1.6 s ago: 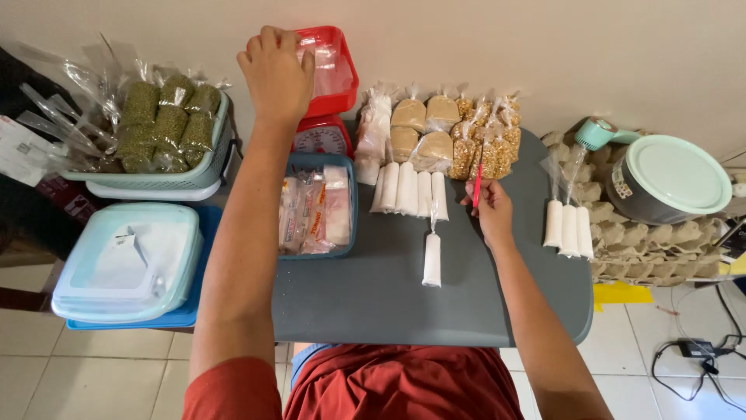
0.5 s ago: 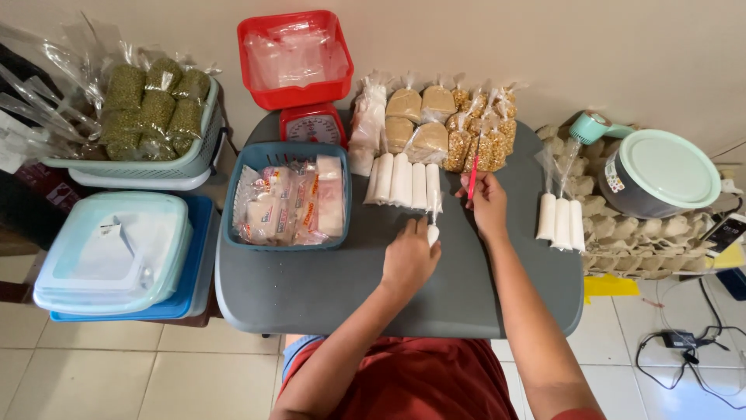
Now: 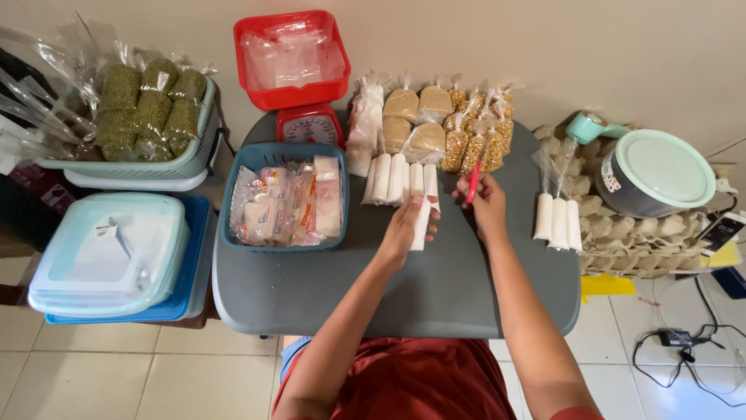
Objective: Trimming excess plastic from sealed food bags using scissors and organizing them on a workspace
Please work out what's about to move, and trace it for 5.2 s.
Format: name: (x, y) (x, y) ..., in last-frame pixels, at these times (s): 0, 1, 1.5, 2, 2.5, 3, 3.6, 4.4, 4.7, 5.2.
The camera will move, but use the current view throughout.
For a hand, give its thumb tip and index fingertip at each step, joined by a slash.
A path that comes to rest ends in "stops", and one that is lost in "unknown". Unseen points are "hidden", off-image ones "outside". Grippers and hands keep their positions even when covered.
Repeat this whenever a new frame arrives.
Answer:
red-handled scissors: (473, 181) (466, 189) (467, 188) (475, 185) (483, 180) (486, 178) (482, 180) (451, 194) stops
slim white powder packet: (421, 224) (428, 244) (429, 247) (434, 233) (433, 223) (416, 175) (413, 182) stops
left hand: (418, 196)/(436, 201) (440, 212)/(439, 217) (440, 216)/(437, 219) (446, 225)/(442, 213) (438, 219)/(433, 199) (434, 166)/(417, 146) (411, 206)/(388, 168) (404, 206)/(412, 186) (408, 210)/(404, 173) (407, 209)/(413, 197)
right hand: (459, 180)/(465, 179) (434, 201)/(445, 193) (433, 201)/(445, 192) (443, 192)/(454, 187) (452, 185)/(462, 181) (456, 179)/(463, 175) (455, 180)/(461, 178) (429, 200)/(445, 189) stops

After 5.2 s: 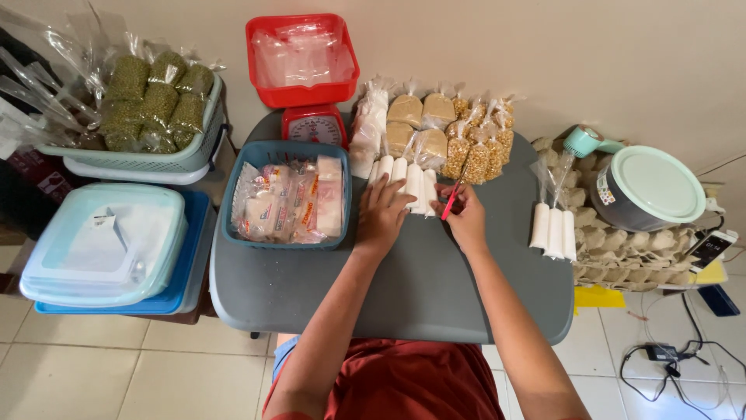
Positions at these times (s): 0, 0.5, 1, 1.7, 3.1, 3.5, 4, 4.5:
red-handled scissors: (453, 196) (458, 195) (527, 209) (511, 214) (474, 195) (490, 191) (497, 190) (478, 192)
slim white powder packet: (540, 225) (540, 225) (514, 221) (478, 215) (411, 256) (409, 260) (409, 261) (409, 240)
left hand: (407, 211)/(414, 200) (410, 200)/(422, 189) (421, 216)/(422, 195) (438, 225)/(441, 219) (432, 228)/(430, 228) (433, 233)/(431, 233) (433, 236)/(432, 236) (418, 211)/(417, 210)
right hand: (429, 203)/(445, 192) (438, 196)/(453, 189) (526, 226)/(550, 213) (477, 218)/(497, 209) (443, 192)/(456, 193) (461, 185)/(473, 188) (469, 184)/(480, 186) (455, 186)/(459, 187)

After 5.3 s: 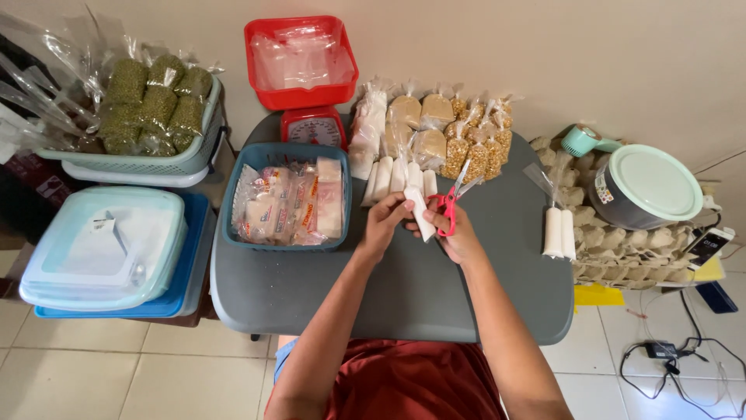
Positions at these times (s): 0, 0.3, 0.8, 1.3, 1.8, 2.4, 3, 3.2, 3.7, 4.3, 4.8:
red-handled scissors: (450, 203) (442, 210) (444, 209) (455, 197) (463, 199) (478, 194) (490, 190) (482, 187) (475, 185) (455, 216) (450, 206)
slim white powder packet: (420, 215) (411, 208) (408, 214) (400, 220) (417, 244) (410, 250) (411, 254) (408, 249) (403, 242) (402, 258) (400, 263)
left hand: (410, 201)/(412, 197) (408, 199)/(404, 192) (404, 195)/(406, 194) (400, 194)/(408, 191) (433, 216)/(436, 218) (431, 226)/(433, 228) (434, 229)/(437, 232) (425, 217)/(427, 206) (404, 205)/(418, 192) (402, 209)/(418, 193) (406, 206)/(425, 192)
right hand: (420, 214)/(426, 215) (414, 225)/(424, 216) (411, 227)/(418, 217) (436, 201)/(430, 201) (431, 203)/(439, 194) (450, 191)/(455, 194) (462, 185)/(467, 189) (462, 184)/(464, 176) (462, 187)/(461, 192) (469, 229)/(465, 229) (461, 216)/(458, 218)

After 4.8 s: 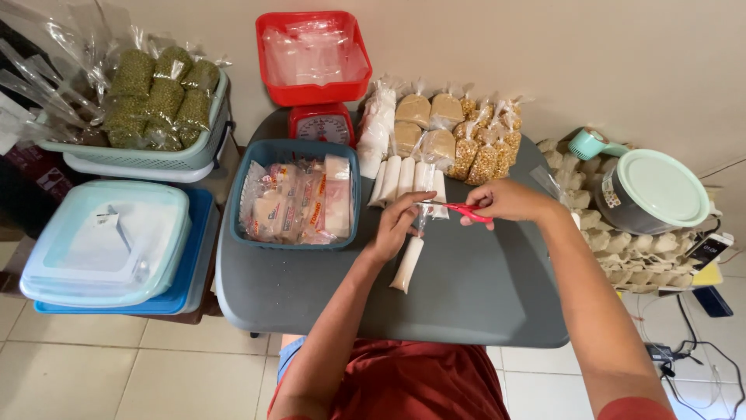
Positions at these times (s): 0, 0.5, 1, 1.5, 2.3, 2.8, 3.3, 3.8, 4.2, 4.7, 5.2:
red-handled scissors: (459, 209) (457, 208) (465, 203) (488, 181) stops
slim white powder packet: (407, 265) (407, 267) (406, 267) (406, 267) (406, 267) (406, 267) (408, 257) (410, 247) (411, 238) (411, 242) (411, 245)
clear plastic offcut: hidden hidden (417, 156) (423, 152) (332, 45) (333, 56) hidden hidden hidden hidden hidden
left hand: (416, 208)/(434, 195) (417, 211)/(436, 195) (412, 205)/(426, 181) (421, 182)/(428, 173) (315, 38)/(312, 39) (326, 11)/outside (444, 272)/(439, 239) (431, 259)/(444, 232) (408, 241)/(411, 227) (421, 250)/(423, 219) (410, 258)/(421, 245)
right hand: (471, 220)/(467, 221) (469, 217)/(463, 219) (479, 214)/(474, 216) (479, 178)/(474, 186) (480, 187)/(474, 190) stops

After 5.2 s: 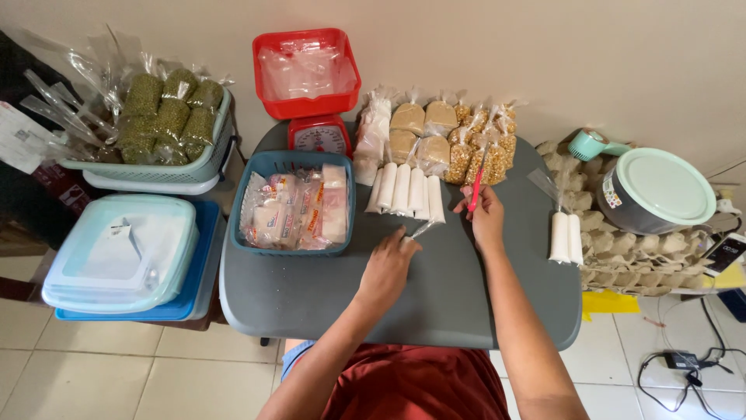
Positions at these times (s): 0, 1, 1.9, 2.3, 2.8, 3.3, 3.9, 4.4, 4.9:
red-handled scissors: (477, 186) (466, 188) (456, 202) (473, 193) (477, 188) (476, 193) (486, 188) (499, 190) (510, 194)
slim white powder packet: (404, 246) (430, 195) stops
slim white powder packet: (559, 237) (559, 237) (559, 237) (559, 237) (559, 237) (536, 228) (520, 239) (410, 266) (412, 276)
slim white powder packet: (575, 239) (575, 239) (575, 239) (575, 239) (575, 239) (553, 230) (542, 240) (426, 270) (432, 273)
left hand: (405, 259)/(415, 246) (424, 187)/(418, 162) (415, 223)/(422, 188) (461, 227)/(446, 177) (596, 273)/(612, 255) (549, 250)/(548, 242) (525, 279)/(538, 261) (439, 288)/(427, 259) (405, 268)/(420, 245)
right hand: (466, 185)/(462, 190) (449, 194)/(457, 192) (431, 218)/(450, 199) (450, 195)/(463, 180) (465, 191)/(465, 178) (467, 189)/(466, 181) (474, 186)/(471, 180) (488, 182)/(485, 177) (489, 189)/(491, 190)

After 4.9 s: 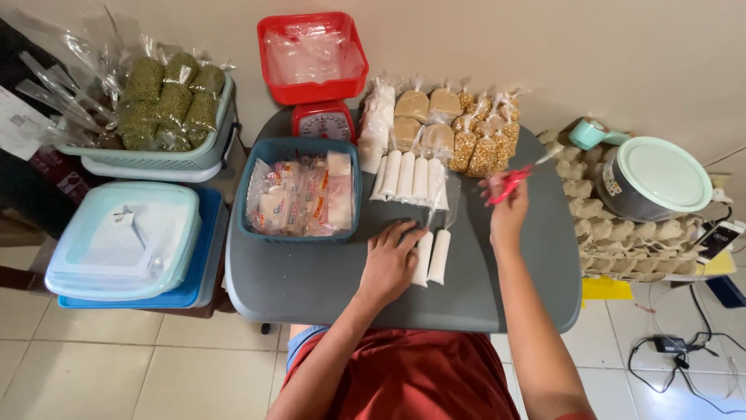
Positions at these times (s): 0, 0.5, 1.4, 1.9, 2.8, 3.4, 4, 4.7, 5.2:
red-handled scissors: (516, 178) (460, 240) (462, 231) (456, 224) (472, 227) (472, 226) (456, 230) (454, 222) (452, 194)
slim white powder packet: (422, 258) (419, 247) (416, 243) (422, 267) (425, 278) (425, 279) (422, 274) (424, 268) (421, 268)
slim white powder packet: (439, 257) (452, 255) (496, 247) stops
left hand: (413, 251)/(427, 229) (424, 254)/(417, 235) (431, 242)/(422, 223) (429, 231)/(430, 231) (435, 245)/(429, 237) (436, 249)/(433, 241) (425, 238)/(425, 231) (429, 233)/(426, 223) (429, 231)/(423, 228)
right hand: (496, 174)/(497, 175) (440, 248)/(462, 228) (444, 231)/(453, 228) (431, 227)/(446, 220) (439, 227)/(455, 227) (443, 225)/(458, 225) (436, 228)/(449, 215) (423, 224)/(441, 217) (425, 197)/(441, 194)

